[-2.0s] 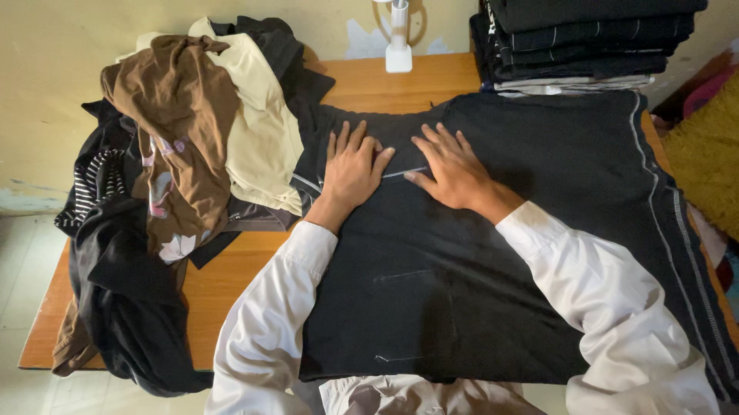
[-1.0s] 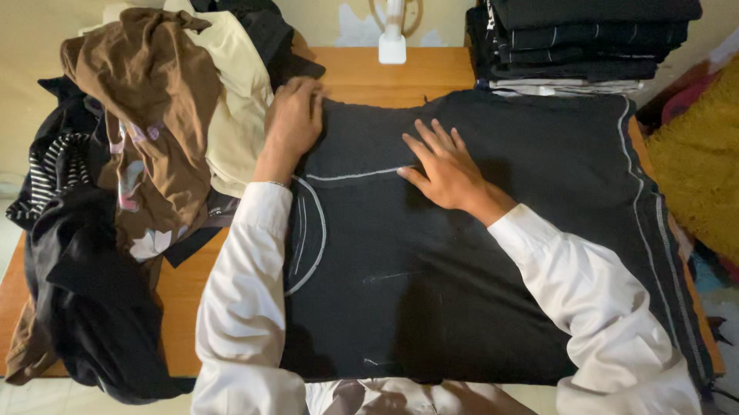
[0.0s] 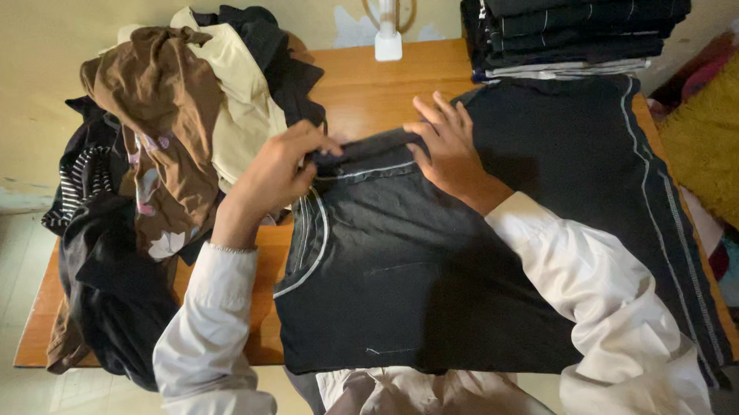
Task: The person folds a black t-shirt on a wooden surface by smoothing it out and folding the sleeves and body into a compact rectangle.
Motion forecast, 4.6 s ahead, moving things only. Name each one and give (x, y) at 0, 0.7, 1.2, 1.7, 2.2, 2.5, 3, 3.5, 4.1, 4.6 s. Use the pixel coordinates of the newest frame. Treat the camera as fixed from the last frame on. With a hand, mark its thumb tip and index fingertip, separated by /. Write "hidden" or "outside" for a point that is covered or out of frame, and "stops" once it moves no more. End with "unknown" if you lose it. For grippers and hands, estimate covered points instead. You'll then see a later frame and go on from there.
black t-shirt with white seams: (479, 228) (468, 236) (477, 244) (484, 262) (484, 259) (480, 265) (471, 258) (465, 259) stops
left hand: (309, 169)/(333, 150) (337, 205)/(335, 192) (323, 202)/(323, 189) (311, 208)/(312, 195) (369, 220)/(371, 210) (327, 210)/(345, 199) (350, 159)/(349, 156) (339, 155)/(345, 148) (519, 136)/(501, 131) (562, 204)/(554, 187)
right hand: (414, 151)/(410, 128) (528, 135)/(516, 125) (597, 108)/(594, 93) (673, 199)/(664, 184) (554, 233)/(553, 217) (550, 245)/(557, 231) (616, 128)/(623, 122) (634, 121)/(648, 122) (641, 116)/(664, 108) (638, 170)/(649, 173)

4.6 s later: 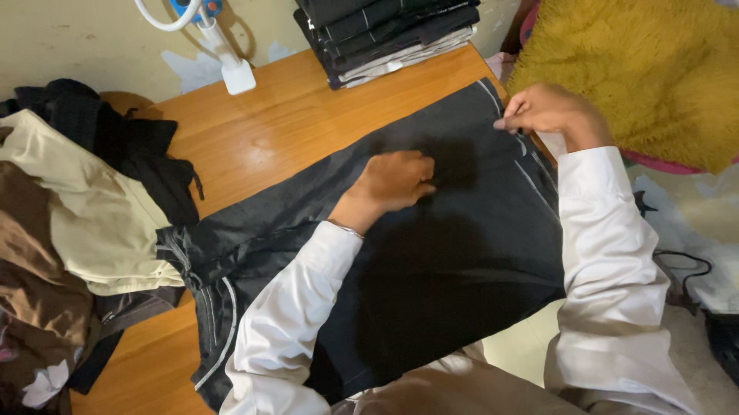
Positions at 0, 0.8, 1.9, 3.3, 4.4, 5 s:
black t-shirt with white seams: (387, 254) (386, 257) (363, 269) (384, 259) stops
left hand: (439, 187)/(427, 174) (244, 240)/(214, 208) (196, 269)/(200, 258) (237, 255)/(200, 224) (312, 248)/(298, 208) (312, 248)/(299, 209)
right hand: (497, 129)/(508, 128) (386, 189)/(376, 143) (340, 238)/(332, 225) (382, 172)/(380, 131) stops

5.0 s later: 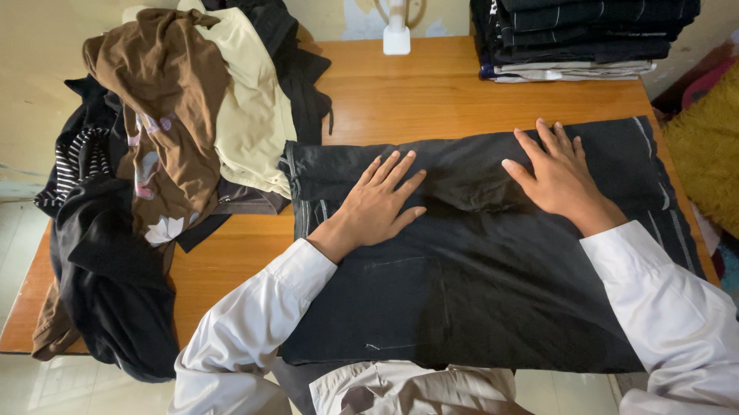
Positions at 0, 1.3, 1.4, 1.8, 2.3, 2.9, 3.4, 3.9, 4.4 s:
black t-shirt with white seams: (480, 249) (473, 256) (475, 252) (477, 251) (475, 252) (475, 248) (474, 247) (461, 220) (452, 208)
left hand: (422, 211)/(422, 172) (398, 194)/(397, 171) (366, 169)/(364, 151) (327, 162)/(309, 148) (316, 176)/(294, 166) (311, 142)/(290, 126) (308, 172)/(298, 118) (297, 117)/(262, 57) (307, 105)/(273, 50)
right hand: (507, 167)/(520, 133) (502, 170)/(515, 134) (503, 168)/(515, 133) (504, 168)/(515, 134) (503, 170)/(516, 135) (503, 168)/(516, 135) (504, 166)/(517, 134) (491, 124)/(531, 85) (505, 102)/(557, 84)

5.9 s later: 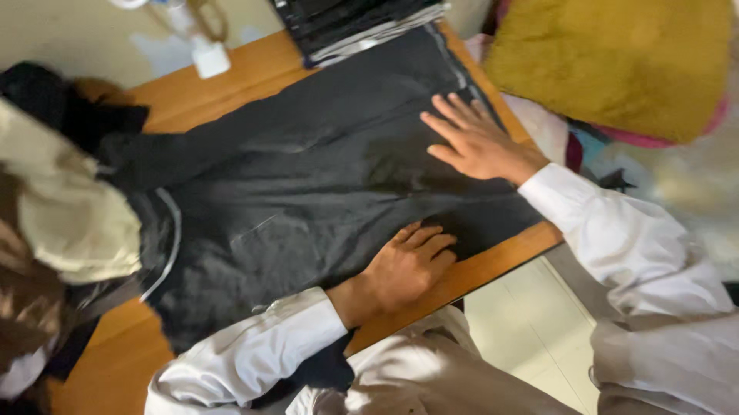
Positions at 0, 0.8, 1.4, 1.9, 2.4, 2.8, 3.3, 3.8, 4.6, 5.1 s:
black t-shirt with white seams: (329, 190) (329, 190) (336, 184) (335, 188) (336, 192) (341, 194) (344, 193) (344, 193) (344, 193) (336, 195)
left hand: (442, 274)/(450, 255) (463, 239)/(483, 225) (492, 200)/(499, 153) (485, 228)/(474, 214) (429, 308)/(427, 285) (373, 329)/(388, 307) (327, 332)/(299, 278) (310, 350)/(282, 291) (205, 390)/(218, 366) outside/(203, 414)
right hand: (432, 152)/(424, 114) (450, 143)/(444, 106) (544, 216)/(566, 214) (552, 206)/(561, 206) (544, 206)/(554, 204) (536, 202)/(556, 198) (398, 286)/(381, 243) (376, 131)/(379, 91) (356, 170)/(344, 144) (340, 372)/(311, 373)

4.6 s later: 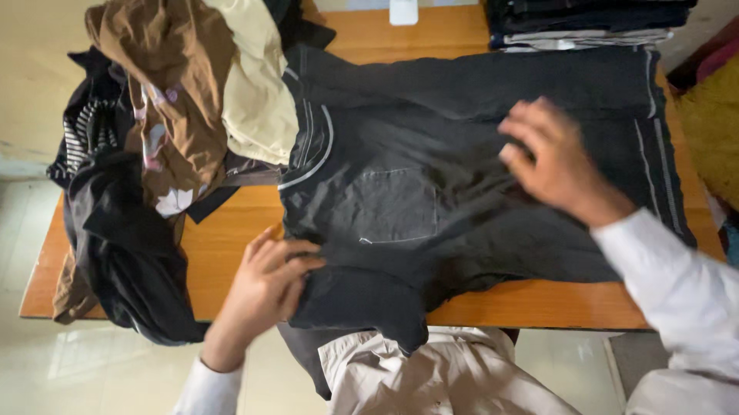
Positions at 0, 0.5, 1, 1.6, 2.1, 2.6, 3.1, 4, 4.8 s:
left hand: (301, 281)/(320, 267) (262, 308)/(292, 299) (276, 299)/(294, 291) (273, 291)/(292, 282) (290, 277)/(292, 245) (284, 228)/(278, 245) (295, 267)/(279, 226) (335, 183)/(315, 166) (377, 230)/(373, 184)
right hand: (504, 155)/(505, 127) (420, 324)/(398, 312) (421, 324)/(404, 314) (426, 351)/(403, 337) (435, 248)/(438, 201) (432, 297)/(421, 243) (442, 313)/(427, 264) (408, 213)/(424, 202) (423, 196)/(427, 178)

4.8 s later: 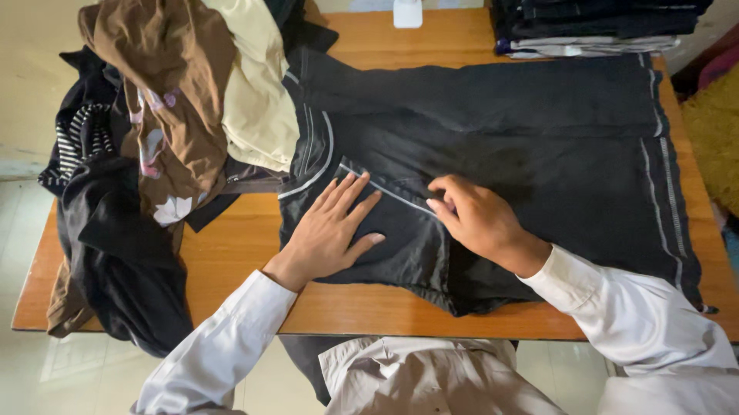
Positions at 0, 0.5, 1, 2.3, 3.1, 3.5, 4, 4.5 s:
black t-shirt with white seams: (476, 182) (478, 182) (478, 182) (478, 182) (479, 168) (490, 169) stops
left hand: (382, 238)/(378, 192) (380, 249)/(381, 191) (386, 252)/(377, 189) (617, 228)/(634, 186) (533, 308)/(538, 293) (470, 293)/(495, 288) (484, 257)/(493, 250) (463, 308)/(482, 292)
right hand: (429, 204)/(433, 186) (362, 287)/(353, 218) (413, 317)/(407, 248) (573, 307)/(587, 267) (688, 291)/(713, 296) (706, 296)/(712, 287) (694, 288)/(713, 260) (709, 311)/(700, 296)

